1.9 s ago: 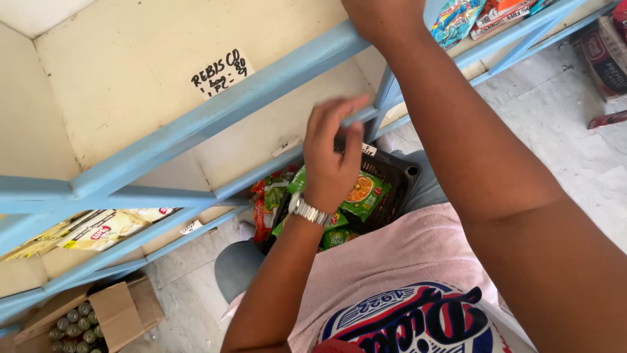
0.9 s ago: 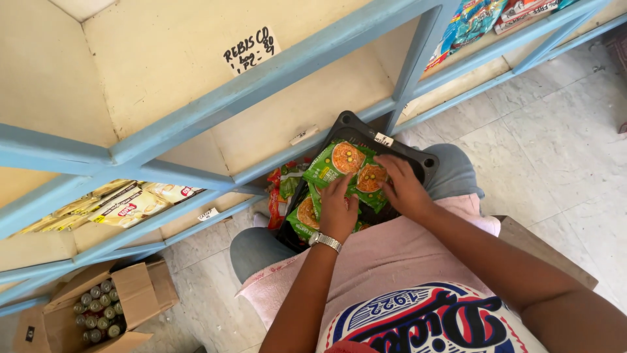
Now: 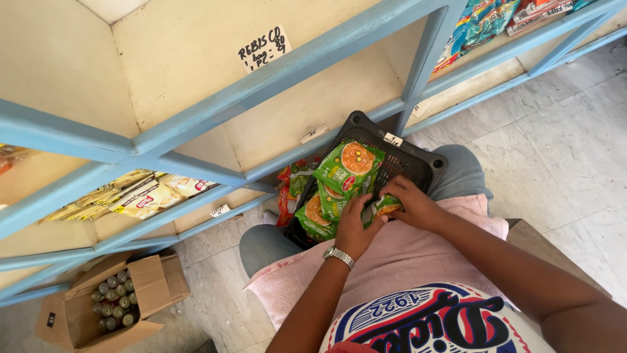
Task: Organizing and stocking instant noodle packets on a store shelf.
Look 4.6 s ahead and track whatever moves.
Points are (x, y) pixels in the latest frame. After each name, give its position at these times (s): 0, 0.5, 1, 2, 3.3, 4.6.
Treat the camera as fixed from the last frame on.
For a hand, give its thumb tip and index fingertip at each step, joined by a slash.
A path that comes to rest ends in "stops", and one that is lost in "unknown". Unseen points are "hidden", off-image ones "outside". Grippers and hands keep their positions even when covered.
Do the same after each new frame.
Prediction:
green pancit canton noodle packet: (385, 207) (369, 211) (350, 218) (370, 216) (367, 209) outside
left hand: (385, 218)/(368, 194) (354, 210)/(353, 205) (326, 208)/(329, 201) (353, 237)/(350, 212) (347, 215)/(342, 199) (376, 48)/outside
right hand: (389, 214)/(382, 194) (390, 217)/(382, 195) (382, 212)/(374, 199) (398, 194)/(388, 190) (389, 209)/(385, 183) (396, 23)/outside

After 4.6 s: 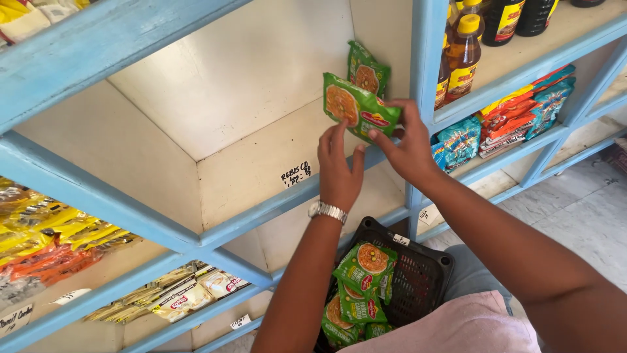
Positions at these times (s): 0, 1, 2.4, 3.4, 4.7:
green pancit canton noodle packet: (359, 108) (348, 82) (344, 64) (343, 58) (344, 66)
left hand: (361, 147)/(346, 118) (351, 118)/(341, 89) (368, 111)/(348, 80) (375, 107)/(348, 79) (375, 108)/(353, 80)
right hand: (372, 132)/(389, 106) (358, 101)/(367, 81) (359, 86)/(366, 78) (353, 86)/(354, 77) (349, 88)/(353, 71)

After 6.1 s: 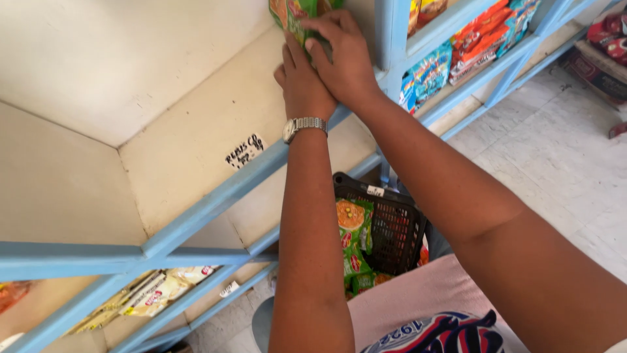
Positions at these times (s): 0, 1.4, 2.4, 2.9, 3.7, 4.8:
green pancit canton noodle packet: (293, 15) hidden hidden (231, 91) stops
green pancit canton noodle packet: (350, 222) (350, 222) (316, 229) (333, 238) (318, 268) (331, 258)
pink towel: (411, 296) (388, 301) (378, 306) stops
left hand: (335, 66)/(302, 33) (320, 317)/(317, 311) (321, 248)/(304, 228) (338, 257)/(321, 244) (304, 267)/(307, 264) (330, 278)/(321, 263)
right hand: (311, 45)/(306, 22) (422, 246)/(414, 241) (352, 221)/(351, 204) (351, 230)/(356, 206) (345, 255)/(334, 241) (356, 232)/(355, 229)

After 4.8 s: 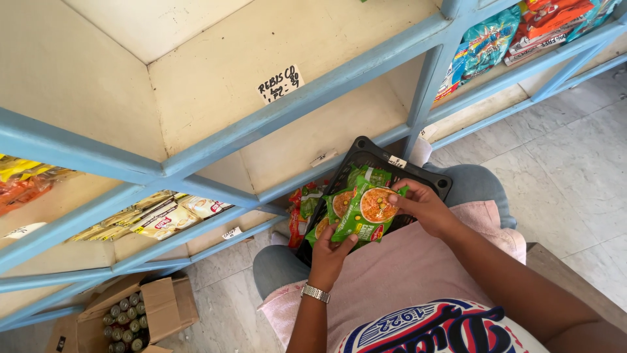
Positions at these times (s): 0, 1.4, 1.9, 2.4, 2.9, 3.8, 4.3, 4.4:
green pancit canton noodle packet: (368, 213) (391, 184) (413, 100) (360, 1) outside outside stops
left hand: (355, 237)/(348, 222) (357, 197)/(344, 184) (399, 151)/(390, 110) (365, 62)/(349, 16) (350, 37)/(332, 5) (359, 22)/outside (348, 18)/outside (346, 19)/outside
right hand: (392, 198)/(391, 196) (412, 196)/(407, 177) (428, 134)/(440, 104) (379, 41)/(399, 4) (352, 20)/outside (370, 19)/outside (370, 20)/outside (371, 20)/outside

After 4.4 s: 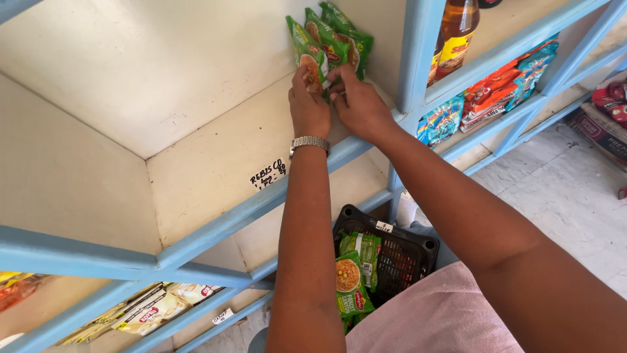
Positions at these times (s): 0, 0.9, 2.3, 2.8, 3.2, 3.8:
green pancit canton noodle packet: (309, 57) (309, 53) (325, 81) (322, 74) (318, 89) hidden
left hand: (312, 93)/(300, 64) (311, 85)/(307, 63) (305, 66)/(297, 65) (315, 77)/(313, 62) (353, 211)/(356, 194) (333, 285)/(311, 267)
right hand: (334, 95)/(333, 78) (333, 105)/(322, 77) (329, 91)/(329, 84) (334, 95)/(332, 86) (332, 117)/(331, 112) (329, 146)/(331, 120)

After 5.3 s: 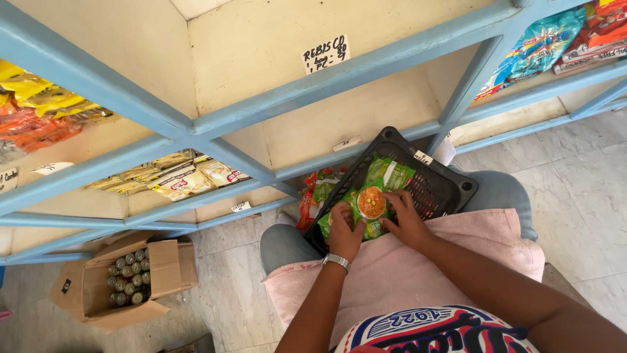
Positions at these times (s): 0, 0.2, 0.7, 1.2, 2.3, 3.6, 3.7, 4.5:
green pancit canton noodle packet: (369, 209) (371, 210) (366, 214) (365, 211) (374, 216) (395, 182) (396, 173) (421, 16)
left hand: (365, 219)/(348, 205) (368, 219)/(349, 203) (364, 218)/(350, 212) (356, 215)/(345, 206) (358, 227)/(362, 219) (387, 217)/(379, 192) (394, 213)/(381, 177) (420, 107)/(422, 52)
right hand: (380, 221)/(381, 194) (378, 224)/(379, 195) (375, 228)/(375, 195) (385, 216)/(383, 198) (407, 213)/(403, 206) (432, 193)/(431, 172) (432, 189)/(435, 162) (453, 61)/(492, 18)

